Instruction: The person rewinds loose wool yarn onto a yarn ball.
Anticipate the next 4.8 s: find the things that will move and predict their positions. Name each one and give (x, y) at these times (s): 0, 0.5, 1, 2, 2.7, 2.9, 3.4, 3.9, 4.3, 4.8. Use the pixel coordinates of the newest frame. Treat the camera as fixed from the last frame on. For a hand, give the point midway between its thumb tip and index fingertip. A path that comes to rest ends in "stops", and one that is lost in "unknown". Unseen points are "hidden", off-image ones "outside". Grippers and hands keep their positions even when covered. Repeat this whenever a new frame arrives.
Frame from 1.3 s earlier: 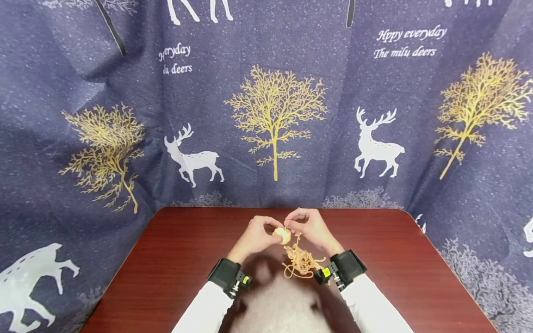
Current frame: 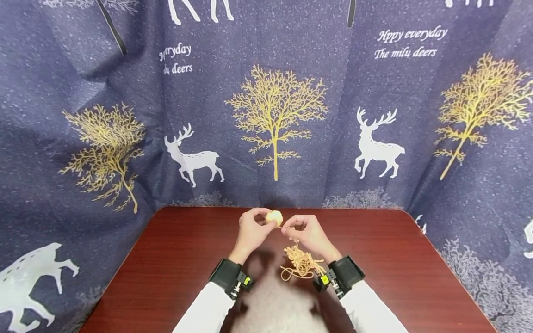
small pale yellow yarn ball: (275, 218) (285, 241) (281, 222) (281, 237) (284, 229) (279, 218) (272, 218) (286, 243) (285, 230) (278, 215)
left hand: (273, 218) (284, 240) (278, 221) (281, 237) (281, 228) (275, 217) (273, 219) (286, 242) (282, 230) (275, 215)
right hand: (282, 232) (286, 220) (285, 223) (286, 225) (286, 225) (285, 227) (284, 231) (288, 221) (286, 224) (284, 232)

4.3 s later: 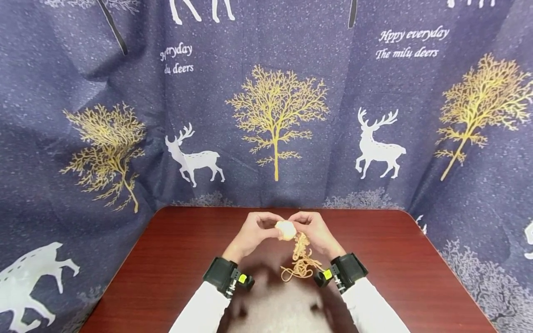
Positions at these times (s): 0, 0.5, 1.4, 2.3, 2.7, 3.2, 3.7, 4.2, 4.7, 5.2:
small pale yellow yarn ball: (286, 230) (278, 215) (287, 246) (276, 210) (280, 227) (287, 227) (276, 211) (280, 229) (286, 227) (277, 210)
left hand: (283, 230) (275, 215) (286, 245) (272, 209) (280, 227) (283, 226) (272, 210) (279, 229) (282, 226) (272, 209)

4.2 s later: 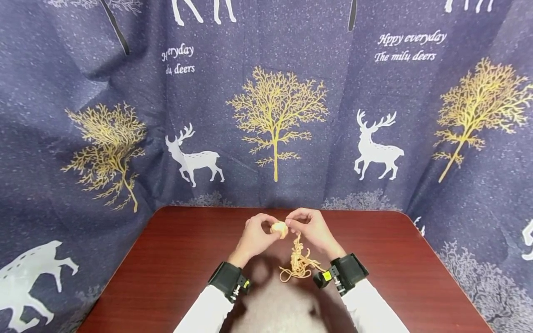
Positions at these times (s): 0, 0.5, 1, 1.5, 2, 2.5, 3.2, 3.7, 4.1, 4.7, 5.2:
small pale yellow yarn ball: (279, 229) (285, 227) (277, 210) (276, 224) (288, 241) (281, 211) (277, 217) (287, 229) (279, 210) (277, 213) (284, 225)
left hand: (279, 229) (282, 226) (272, 209) (276, 225) (286, 239) (275, 210) (275, 216) (283, 227) (273, 209) (273, 212) (281, 222)
right hand: (286, 223) (286, 219) (282, 226) (283, 227) (288, 218) (285, 226) (283, 221) (286, 214) (283, 220) (282, 223) (287, 212)

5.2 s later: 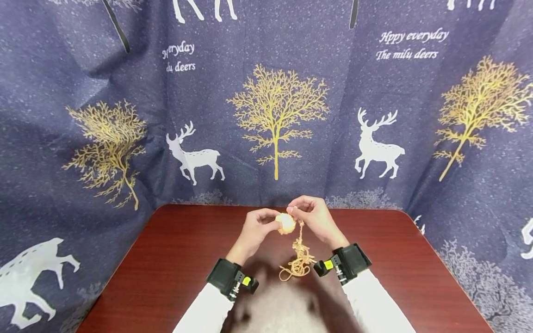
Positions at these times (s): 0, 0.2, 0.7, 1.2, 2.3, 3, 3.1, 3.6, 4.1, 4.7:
small pale yellow yarn ball: (285, 223) (285, 221) (278, 208) (277, 211) (286, 229) (278, 209) (277, 208) (280, 221) (286, 226) (273, 202)
left hand: (281, 221) (280, 218) (271, 208) (273, 207) (283, 227) (273, 209) (273, 208) (278, 220) (282, 227) (269, 203)
right hand: (288, 210) (288, 210) (281, 224) (281, 227) (287, 213) (283, 224) (282, 226) (287, 218) (287, 214) (282, 224)

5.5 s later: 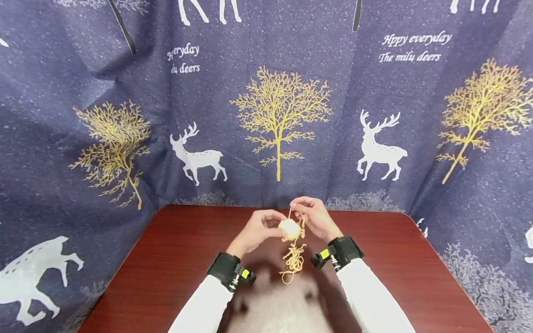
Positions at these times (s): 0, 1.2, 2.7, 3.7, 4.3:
small pale yellow yarn ball: (289, 229) (286, 229) (288, 236) (283, 211) (294, 233)
left hand: (286, 228) (286, 229) (289, 234) (282, 211) (292, 231)
right hand: (291, 206) (292, 206) (293, 209) (288, 218) (295, 207)

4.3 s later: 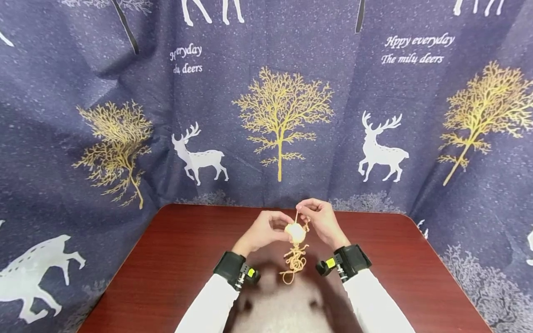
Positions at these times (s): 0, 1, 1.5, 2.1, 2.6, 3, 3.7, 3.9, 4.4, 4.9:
small pale yellow yarn ball: (295, 233) (285, 215) (295, 228) (285, 202) (286, 221) (293, 230) (284, 209) (286, 222) (296, 229) (284, 202)
left hand: (293, 231) (285, 215) (292, 227) (281, 201) (285, 220) (290, 228) (283, 209) (286, 223) (292, 228) (280, 201)
right hand: (296, 208) (291, 214) (298, 203) (290, 220) (292, 212) (294, 210) (291, 222) (294, 217) (300, 209) (289, 219)

